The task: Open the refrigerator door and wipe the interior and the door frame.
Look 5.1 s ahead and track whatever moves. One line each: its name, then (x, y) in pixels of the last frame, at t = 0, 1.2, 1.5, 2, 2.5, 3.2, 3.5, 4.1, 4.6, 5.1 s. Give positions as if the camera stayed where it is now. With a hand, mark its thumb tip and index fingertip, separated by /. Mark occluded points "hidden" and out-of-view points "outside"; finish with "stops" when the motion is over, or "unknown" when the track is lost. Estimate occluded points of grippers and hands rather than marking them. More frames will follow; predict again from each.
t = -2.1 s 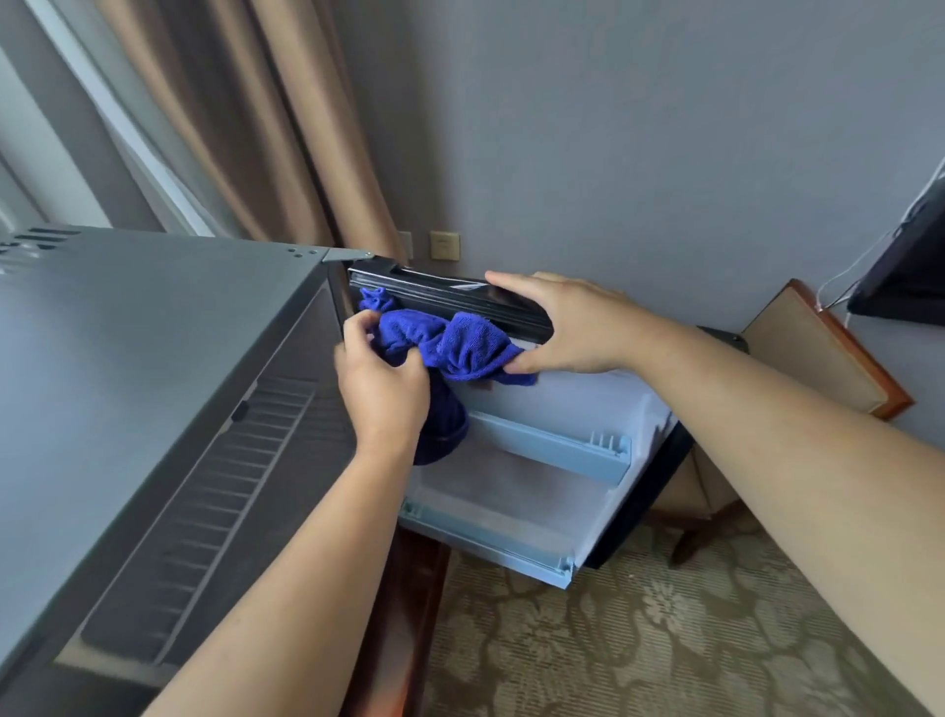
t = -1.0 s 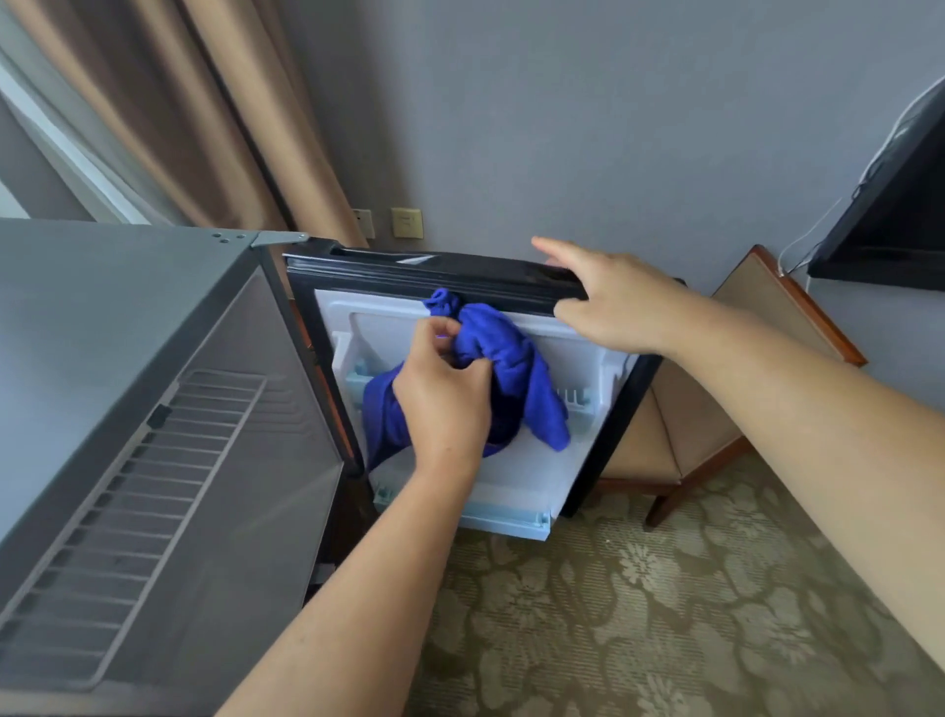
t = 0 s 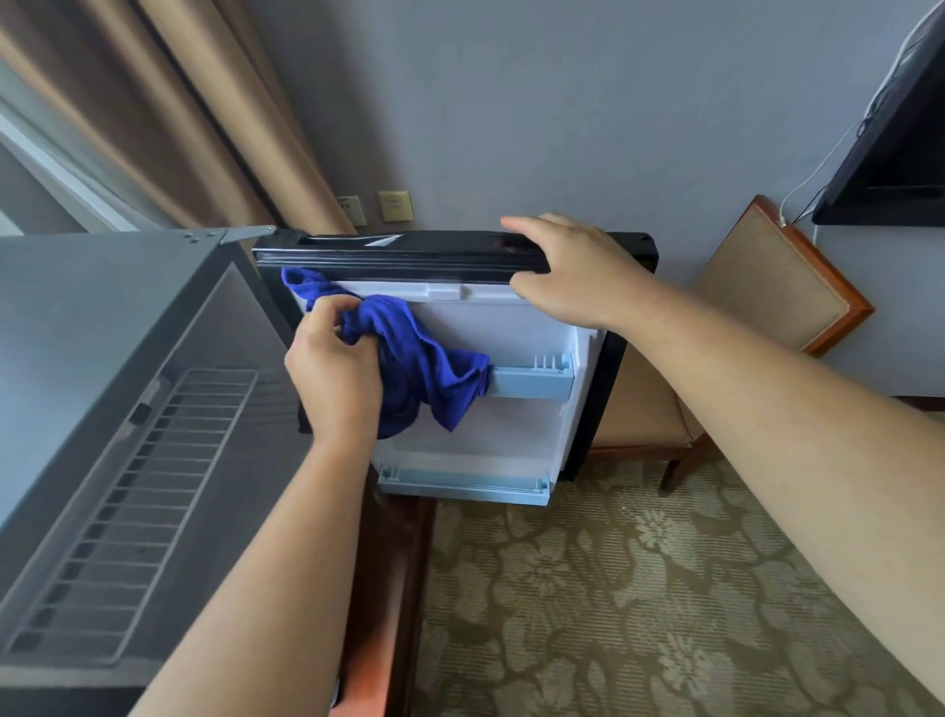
blue cleaning cloth: (402, 355) (502, 365) (540, 361) (533, 291) (526, 326) (472, 341) (517, 293) (500, 312) (427, 301) (402, 309)
mini fridge door with blue shelves: (461, 373) (455, 356) (455, 356) (455, 356) (455, 356) (455, 356) (455, 356) (455, 356) (440, 341) (437, 329)
left hand: (363, 343)/(364, 310) (461, 313)/(452, 293) (473, 344)/(465, 321) (486, 368)/(490, 339) (526, 281)/(549, 244) (455, 236)/(473, 197) (527, 189)/(524, 149) (371, 379)/(378, 382) (339, 337)/(337, 342) (351, 335)/(329, 322)
right hand: (522, 273)/(505, 220) (546, 320)/(564, 287) (557, 304)/(578, 292) (554, 254)/(558, 229) (468, 351)/(509, 324) (498, 356)/(510, 326) (459, 361)/(474, 347) (507, 310)/(535, 284) (427, 311)/(439, 269) (401, 319)/(392, 289)

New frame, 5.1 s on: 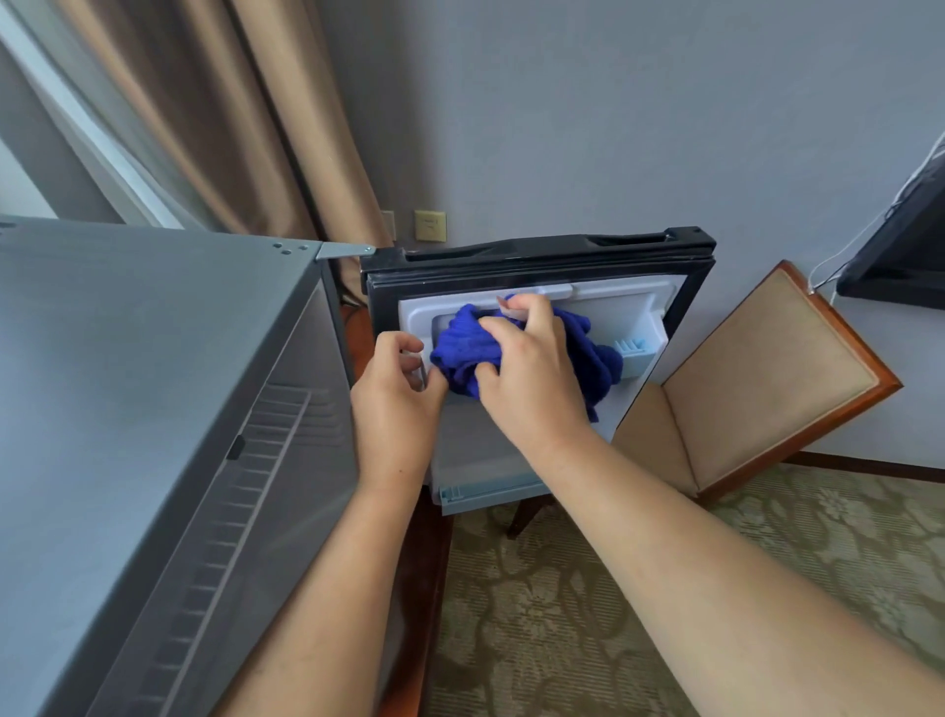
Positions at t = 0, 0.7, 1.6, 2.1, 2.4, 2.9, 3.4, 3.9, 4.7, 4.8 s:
blue cleaning cloth: (495, 347) (582, 328) (523, 352) (584, 343) (561, 345) (481, 352) (646, 325) (606, 291) (445, 290) (523, 281)
mini fridge door with blue shelves: (529, 373) (544, 364) (558, 369) (547, 373) (543, 378) (539, 376) (547, 375) (549, 363) (542, 363) (541, 364)
left hand: (438, 369)/(420, 354) (439, 360)/(429, 358) (435, 365)/(423, 366) (435, 366)/(423, 368) (433, 365)/(425, 371) (432, 370)/(421, 373) (435, 366)/(423, 369) (434, 371)/(433, 371) (435, 372)/(410, 381) (437, 365)/(410, 376)
right hand: (493, 358)/(486, 326) (590, 326)/(584, 306) (503, 376)/(515, 335) (568, 360)/(593, 325) (540, 353)/(560, 330) (473, 358)/(486, 333) (674, 330)/(681, 293) (622, 283)/(627, 257) (459, 230)/(458, 223) (535, 219)/(528, 208)

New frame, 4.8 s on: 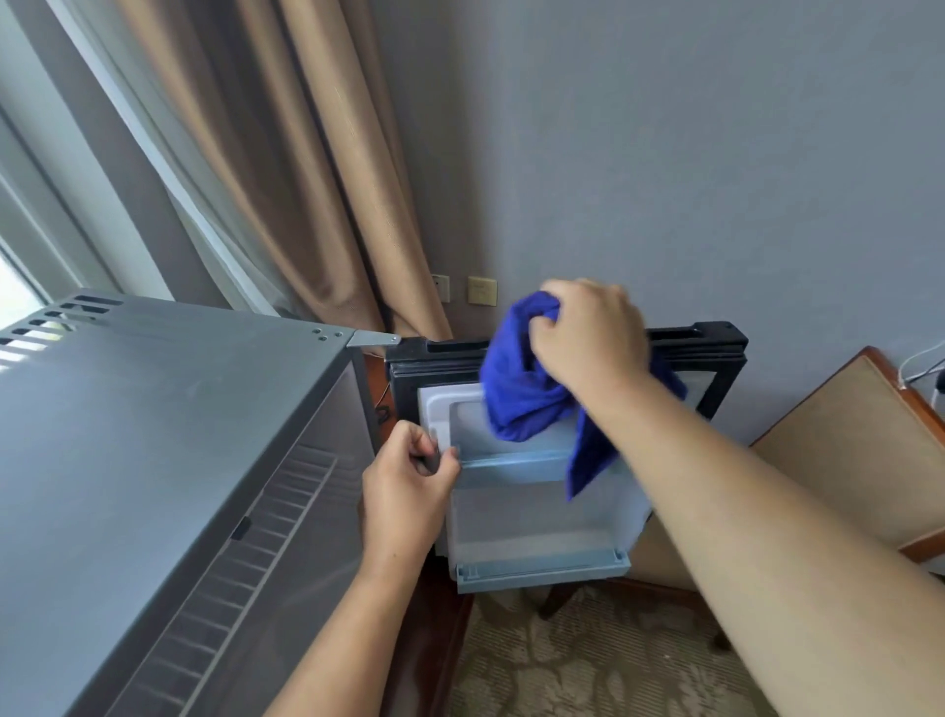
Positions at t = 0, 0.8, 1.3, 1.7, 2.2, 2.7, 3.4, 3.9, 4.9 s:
blue cleaning cloth: (539, 377) (419, 365) (463, 371) (542, 368) (448, 372) (542, 372) (494, 375) (716, 384) (278, 343)
mini fridge door with blue shelves: (554, 461) (556, 458) (561, 466) (564, 470) (564, 472) (564, 476) (566, 479) (553, 462) (559, 469)
left hand: (449, 452)/(421, 462) (447, 452)/(425, 463) (444, 454)/(422, 468) (442, 456)/(421, 475) (442, 457)/(420, 476) (437, 456)/(416, 480) (438, 462)/(416, 484) (449, 458)/(438, 477) (376, 429)/(376, 427)
right hand: (553, 319)/(548, 307) (420, 308)/(390, 290) (443, 334)/(458, 320) (500, 328)/(518, 327) (400, 336)/(416, 304) (491, 336)/(507, 307) (452, 364)/(462, 321) (707, 344)/(723, 310) (212, 305)/(221, 273)

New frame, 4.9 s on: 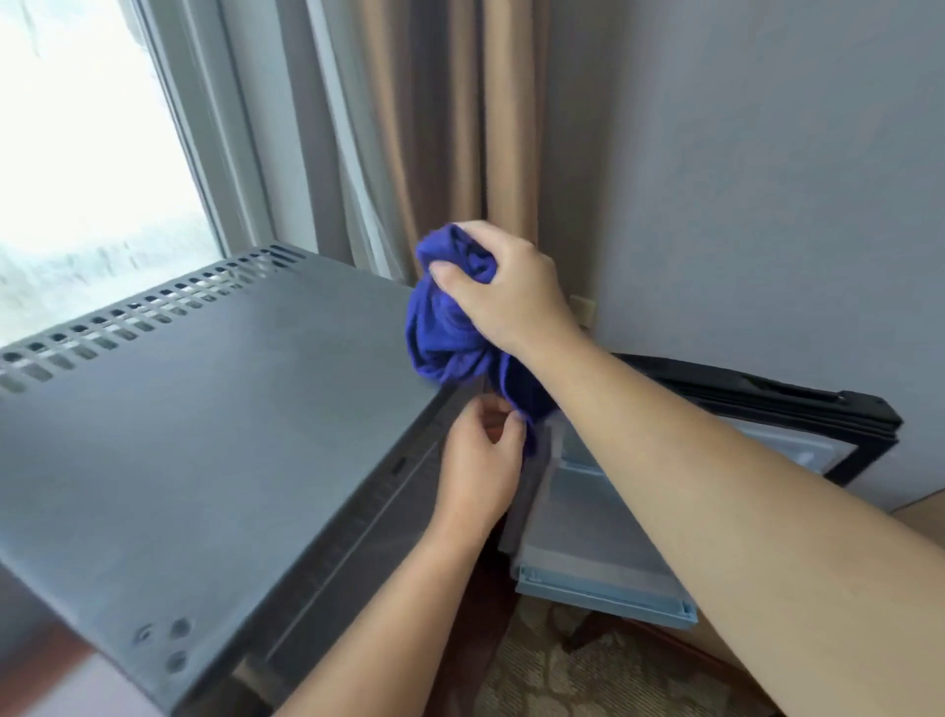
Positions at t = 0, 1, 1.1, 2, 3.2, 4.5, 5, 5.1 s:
blue cleaning cloth: (458, 318) (361, 383) (350, 389) (403, 279) (253, 436) (141, 388) (268, 561) (325, 607)
left hand: (512, 413)/(514, 411) (266, 334)/(280, 314) (289, 366)/(301, 346) (382, 277)/(394, 295) (211, 450)/(226, 429) (82, 386)/(64, 432) (222, 626)/(210, 628) (293, 658)/(272, 629)
right hand: (421, 275)/(426, 250) (346, 368)/(337, 344) (355, 410)/(346, 331) (392, 284)/(404, 265) (210, 461)/(228, 394) (92, 411)/(115, 346) (248, 598)/(225, 520) (326, 610)/(286, 555)

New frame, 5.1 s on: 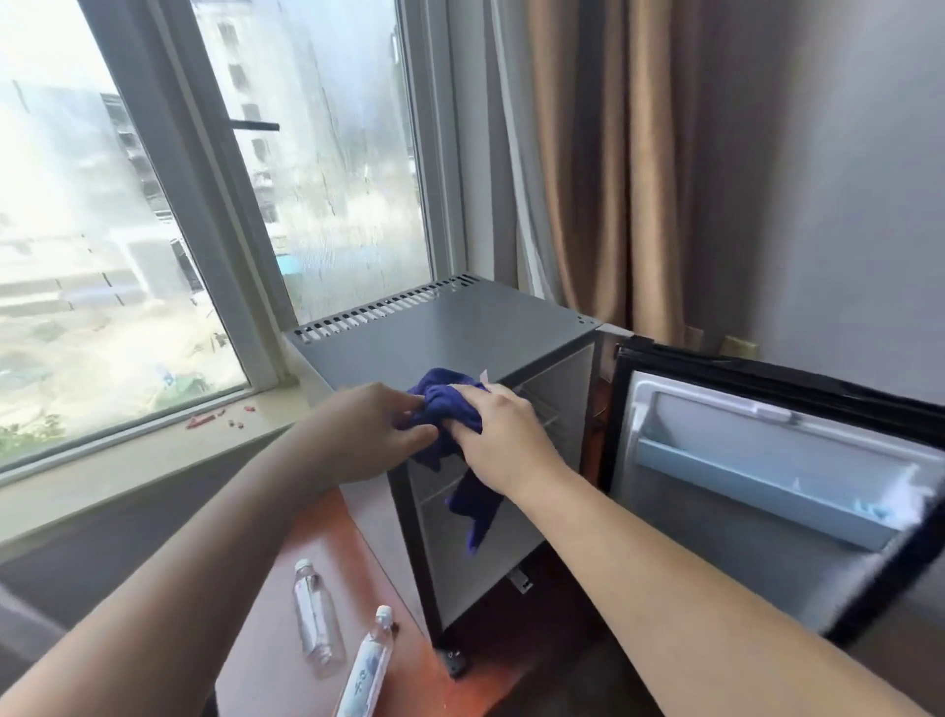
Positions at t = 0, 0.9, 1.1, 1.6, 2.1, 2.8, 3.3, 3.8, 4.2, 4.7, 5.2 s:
blue cleaning cloth: (447, 417) (768, 612) (762, 596) (760, 591) (779, 577) (661, 506) (680, 517) (774, 551) (718, 561) (660, 536) (791, 529)
mini fridge door with blue shelves: (760, 491) (716, 500) (722, 518) (726, 529) (711, 507) (761, 517) (749, 510) (739, 493) (761, 508) (779, 522) (770, 508)
left hand: (430, 423)/(424, 424) (641, 552)/(643, 535) (634, 548)/(638, 539) (627, 570)/(631, 562) (609, 569)/(624, 556) (610, 568)/(605, 563) (607, 575)/(609, 568) (610, 574)/(638, 547) (608, 577)/(637, 547) (613, 583)/(624, 568) (613, 580)/(638, 547)
right hand: (447, 415)/(435, 390) (796, 590)/(788, 587) (802, 582)/(790, 581) (799, 584)/(784, 578) (815, 571)/(807, 566) (674, 492)/(669, 489) (702, 505)/(697, 501) (789, 541)/(789, 542) (729, 545)/(724, 552) (677, 518)/(661, 518) (800, 505)/(790, 505)

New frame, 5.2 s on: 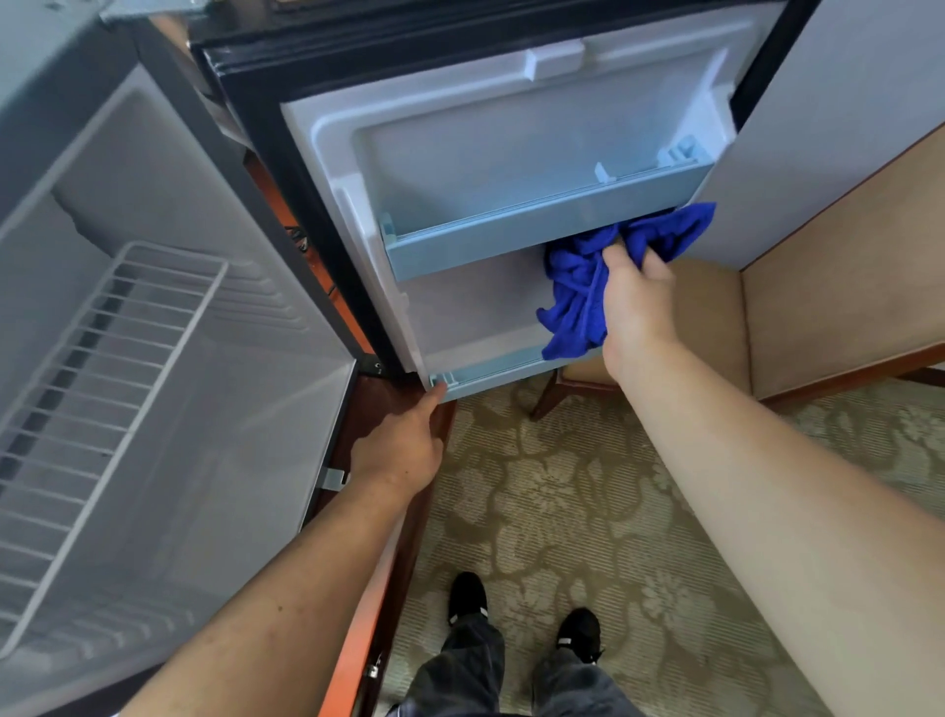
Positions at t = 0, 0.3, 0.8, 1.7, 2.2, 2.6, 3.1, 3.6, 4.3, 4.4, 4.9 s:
blue cleaning cloth: (598, 273) (566, 316) (504, 364) (555, 364) (467, 380) (573, 332) (598, 292) (553, 275) (449, 347) (448, 350) (513, 347)
mini fridge door with blue shelves: (539, 222) (539, 220) (553, 232) (559, 243) (542, 259) (517, 240) (515, 236) (536, 215) (545, 225) (547, 227) (548, 236)
left hand: (431, 432)/(441, 374) (431, 433)/(437, 374) (431, 447)/(429, 377) (425, 451)/(423, 381) (424, 458)/(426, 387) (434, 456)/(438, 384) (433, 453)/(437, 382) (436, 447)/(441, 375) (435, 457)/(438, 387) (432, 455)/(435, 384) (432, 446)/(430, 377)
right hand: (601, 236)/(590, 241) (569, 293)/(567, 300) (493, 339)/(508, 357) (558, 346)/(574, 362) (481, 361)/(480, 375) (604, 307)/(590, 317) (604, 285)/(599, 295) (535, 274)/(531, 292) (453, 371)/(455, 371) (457, 373)/(461, 371) (554, 358)/(547, 347)

